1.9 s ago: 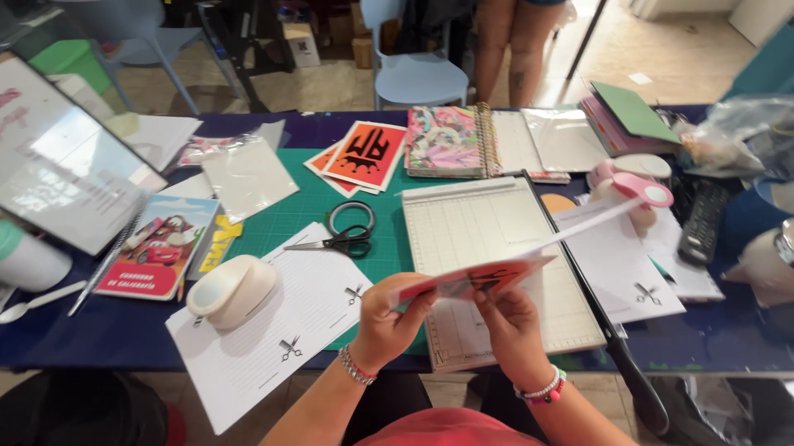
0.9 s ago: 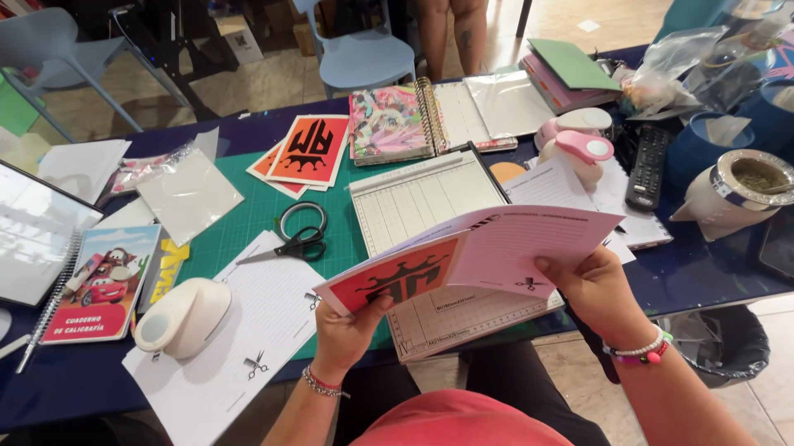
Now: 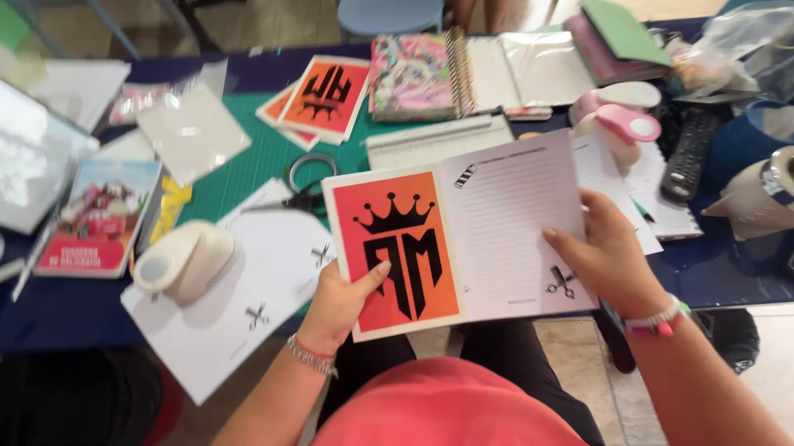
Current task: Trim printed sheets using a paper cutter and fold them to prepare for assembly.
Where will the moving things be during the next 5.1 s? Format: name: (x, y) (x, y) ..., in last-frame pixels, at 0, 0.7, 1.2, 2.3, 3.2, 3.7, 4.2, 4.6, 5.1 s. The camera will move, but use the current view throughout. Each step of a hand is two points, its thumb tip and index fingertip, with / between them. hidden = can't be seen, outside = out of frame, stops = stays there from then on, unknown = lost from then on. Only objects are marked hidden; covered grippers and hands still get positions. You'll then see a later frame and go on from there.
red-orange AM crown cover card: (395, 254) (388, 266) (375, 262) (383, 255) (370, 256) (265, 242) (321, 258) (312, 259) (312, 259)
full-size lined printed sheets: (490, 235) (447, 246) (439, 252) (464, 246) (464, 246) (464, 246) (464, 246) (464, 246) (487, 233)
half-size lined printed sheets: hidden hidden hidden (435, 226) (437, 249) (437, 256) (456, 237) (427, 262) (421, 250)
left hand: (385, 263)/(382, 246) (361, 273)/(346, 246) (345, 270)/(331, 243) (330, 277)/(321, 241) (326, 278)/(335, 264) (222, 262)/(195, 237) (286, 261)/(268, 236) (365, 232)/(340, 221) (382, 237)/(362, 219)
right hand: (550, 233)/(560, 199) (444, 327)/(431, 284) (446, 327)/(440, 281) (444, 273)/(426, 251) (451, 272)/(435, 257) (483, 273)/(500, 253) (487, 254)/(489, 228) (464, 265)/(468, 233) (459, 255)/(475, 215)

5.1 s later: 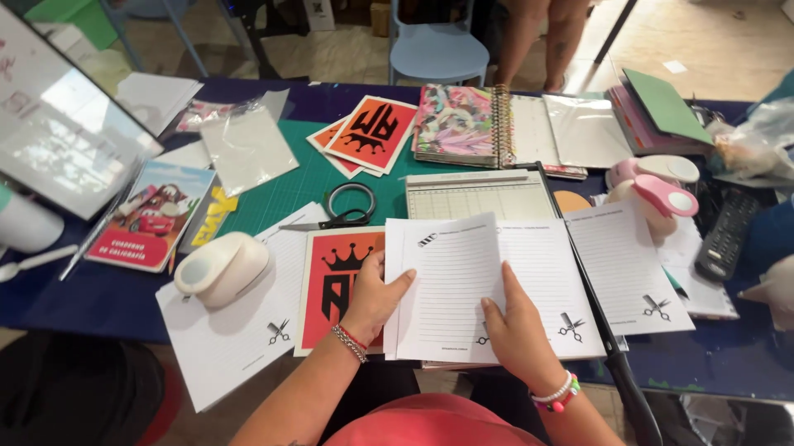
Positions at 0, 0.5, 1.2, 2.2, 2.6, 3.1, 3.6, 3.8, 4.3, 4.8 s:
full-size lined printed sheets: (521, 285) (568, 246) (575, 249) (489, 262) (459, 256) (491, 207) (525, 238) (538, 273) (519, 258) (539, 262)
half-size lined printed sheets: (449, 291) (449, 266) (465, 310) (465, 335) (467, 328) (489, 284) (498, 291) (499, 296) (501, 307) hidden
left hand: (412, 272)/(395, 252) (403, 274)/(405, 249) (430, 298)/(431, 276) (399, 291)/(402, 255) (418, 309)/(405, 275) (426, 279)/(421, 266) (436, 297)/(445, 280) (439, 303)/(450, 288) (439, 314)/(448, 303) (441, 311)/(444, 301)
right hand: (487, 301)/(506, 264) (504, 275)/(514, 265) (502, 277)/(518, 260) (519, 339)/(517, 328) (511, 310)/(517, 299) (544, 267)/(566, 262) (540, 290)/(562, 275) (534, 294)/(554, 282) (525, 303)/(541, 292) (529, 307)/(546, 296)

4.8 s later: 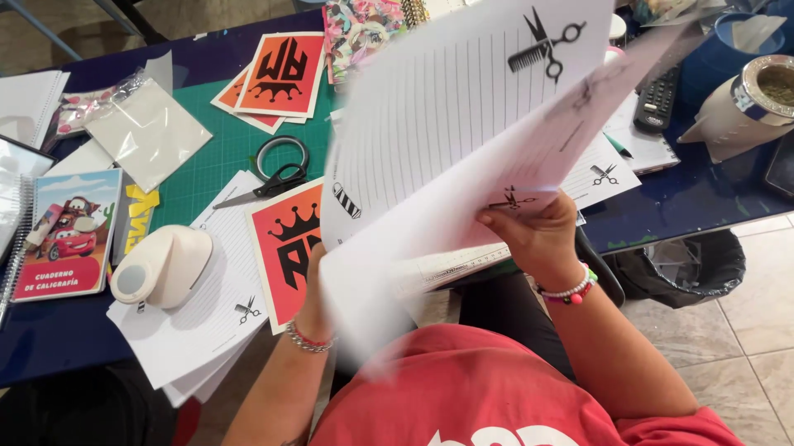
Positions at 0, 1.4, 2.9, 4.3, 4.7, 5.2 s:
full-size lined printed sheets: (465, 167) (409, 206) (408, 213) (440, 137) (435, 134) (421, 151)
half-size lined printed sheets: hidden (427, 282) (418, 283) (434, 199) stops
left hand: (390, 246)/(392, 236) (380, 278)/(367, 302) (341, 271)/(343, 264) (365, 208)/(315, 176) (376, 219)/(373, 197) (381, 216)/(378, 195)
right hand: (480, 216)/(493, 200) (488, 251)/(493, 222) (495, 238)/(500, 237) (502, 174)/(518, 160) (503, 180)/(519, 162) (502, 185)/(521, 163)

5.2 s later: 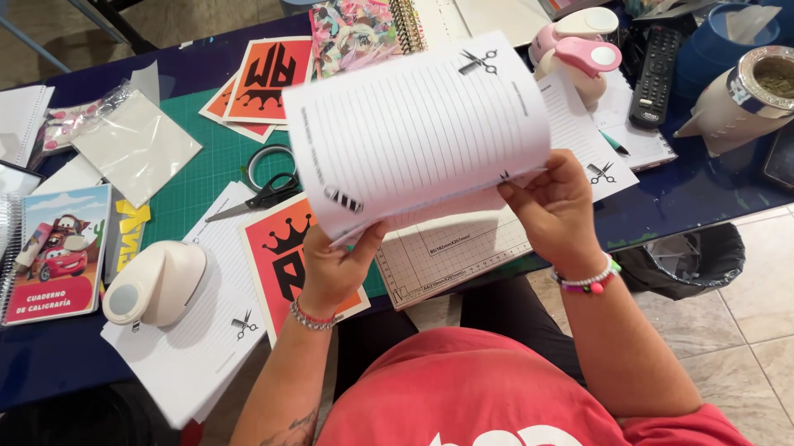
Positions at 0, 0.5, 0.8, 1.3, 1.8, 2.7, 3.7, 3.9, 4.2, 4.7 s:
full-size lined printed sheets: (422, 155) (419, 152) (420, 148) (432, 142) (424, 174) (474, 140) (293, 191) (325, 197) (411, 218) (517, 165)
half-size lined printed sheets: (434, 208) (437, 217) (438, 217) (441, 219) (414, 249) (437, 213) (258, 257) (288, 259) (366, 253) (457, 196)
paper cutter blade arm with black handle: (582, 253) (582, 253) (582, 253) (582, 253) (582, 253) (582, 253) (573, 218) (595, 186) (645, 17) (644, 17)
left hand: (383, 223)/(380, 202) (393, 233)/(390, 216) (391, 235)/(391, 221) (392, 237)/(393, 223) (379, 226)/(376, 220) (301, 262)/(284, 229) (271, 279)/(254, 251) (290, 277)/(284, 258) (352, 257)/(352, 236) (441, 192)/(453, 187)
right hand: (506, 186)/(525, 163) (498, 193)/(518, 168) (508, 194)/(517, 181) (507, 197)/(520, 190) (474, 229)/(479, 217) (493, 228)/(502, 202) (606, 277)/(607, 236) (643, 236)/(656, 205) (727, 59)/outside (665, 135)/(688, 99)

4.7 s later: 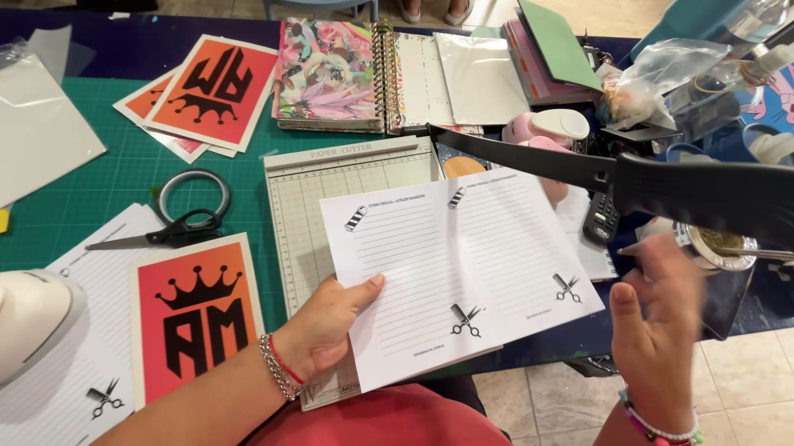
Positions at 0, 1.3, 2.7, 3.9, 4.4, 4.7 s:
half-size lined printed sheets: (399, 285) (408, 268) (414, 274) stops
left hand: (383, 280)/(398, 270) (401, 268)/(404, 260) stops
right hand: (621, 290)/(647, 255) (486, 327)/(492, 306) (484, 321)/(485, 300) (485, 324)/(501, 312) (485, 324)/(498, 310) (486, 321)/(487, 302)

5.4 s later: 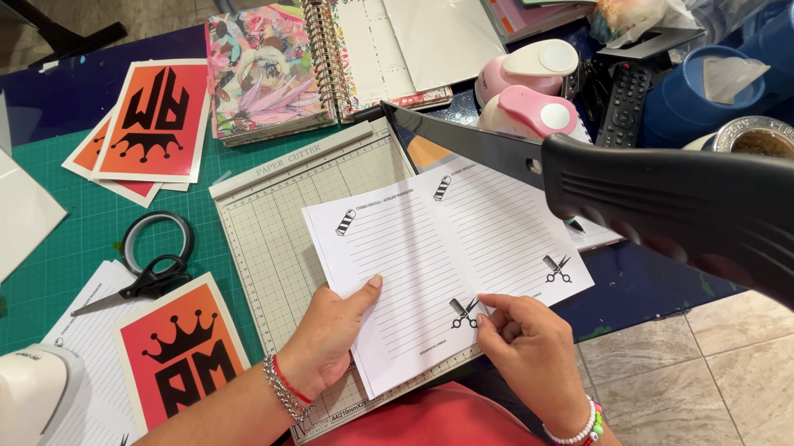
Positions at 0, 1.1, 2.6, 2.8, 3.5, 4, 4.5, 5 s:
full-size lined printed sheets: (453, 264) (449, 259) (494, 289) (501, 282) (494, 285) (484, 274) (456, 271) (449, 274)
half-size lined printed sheets: (395, 285) (388, 278) (397, 325) (388, 335) (393, 321) (382, 312) (362, 333) (353, 340)
left hand: (381, 278)/(385, 263) (377, 280)/(376, 260) (377, 350)/(364, 301) (368, 362)/(359, 324) (367, 345)/(342, 292) (355, 332)/(319, 279) (349, 342)/(305, 288) (342, 353)/(296, 298)
right hand: (482, 318)/(479, 299) (463, 389)/(471, 336) (601, 286)/(644, 209) (629, 264)/(646, 242) (617, 271)/(639, 242) (602, 276)/(633, 237) (511, 337)/(528, 323) (508, 330)/(517, 334)

